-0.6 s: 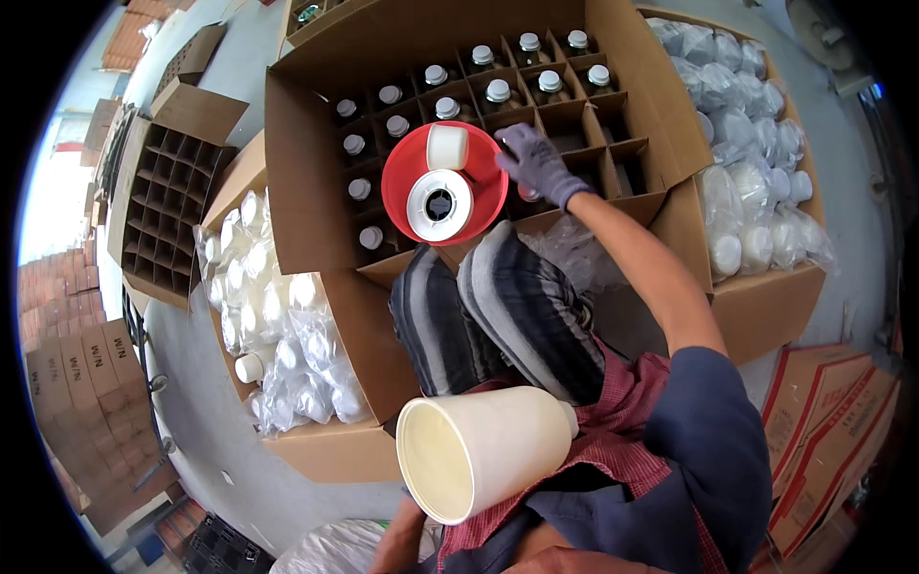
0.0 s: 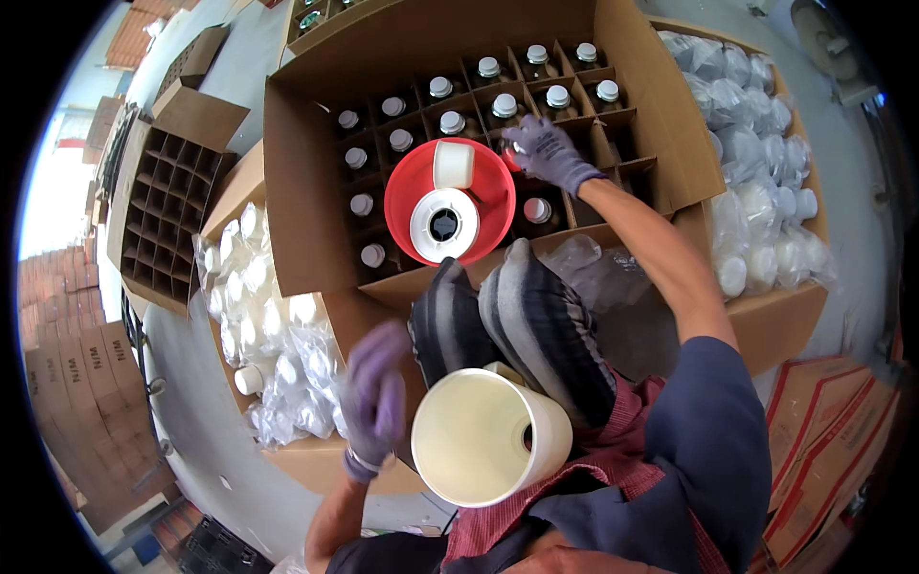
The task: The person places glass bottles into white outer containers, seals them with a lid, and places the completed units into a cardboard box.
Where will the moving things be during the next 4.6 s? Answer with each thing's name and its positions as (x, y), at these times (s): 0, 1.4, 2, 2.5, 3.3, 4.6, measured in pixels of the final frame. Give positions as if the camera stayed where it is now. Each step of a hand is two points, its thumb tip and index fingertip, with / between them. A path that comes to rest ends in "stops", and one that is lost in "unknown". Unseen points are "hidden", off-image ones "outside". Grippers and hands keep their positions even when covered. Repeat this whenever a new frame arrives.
white plastic flask shell with handle: (491, 435) (454, 454) (435, 446) (443, 419) (506, 432) (527, 433)
silvery glass liner bottle: (513, 156) (505, 439) (459, 404) (480, 416) (509, 431) hidden
white round base lid with black center: (444, 225) (444, 225) (444, 225) (444, 225) (408, 223) (519, 418)
left hand: (398, 376)/(399, 342) (455, 445)/(438, 411) (417, 421)/(402, 381) (392, 398)/(386, 364) (370, 303)/(361, 270) (511, 454)/(545, 424)
right hand: (517, 150)/(505, 131) (516, 514)/(473, 469) (452, 519)/(446, 448) (557, 456)/(557, 418) (443, 193)/(432, 149) (558, 281)/(551, 283)

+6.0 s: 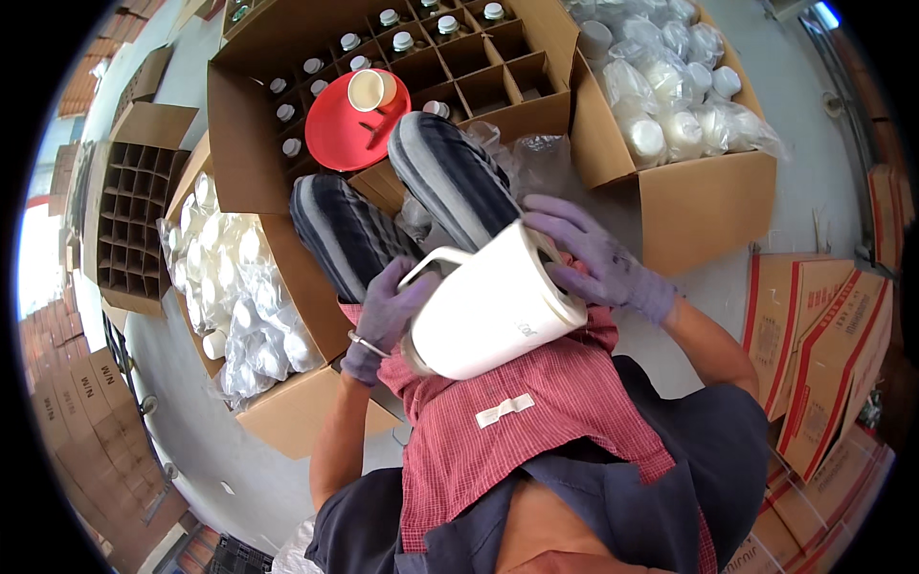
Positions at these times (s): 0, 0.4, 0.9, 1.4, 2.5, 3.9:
white plastic flask shell with handle: (491, 309) (495, 311) (468, 193) (398, 187) (250, 130) (309, 281)
white round base lid with black center: (553, 273) (559, 279) (558, 166) (462, 138) (187, 133) (292, 231)
small white cup cap: (370, 90) (370, 90) (370, 90) (370, 90) (338, 123) hidden
small metal pronged tool: (376, 131) (376, 131) (376, 131) (376, 131) hidden (350, 127)
left hand: (433, 278)/(432, 272) (437, 283)/(443, 276) (460, 223)/(458, 197) (321, 216)/(333, 188) (256, 172)/(271, 142) (267, 296)/(265, 282)
right hand: (547, 272)/(538, 219) (548, 275)/(502, 225) (528, 163)/(508, 118) (429, 136)/(404, 84) (358, 151)/(324, 115) (354, 126)/(359, 127)

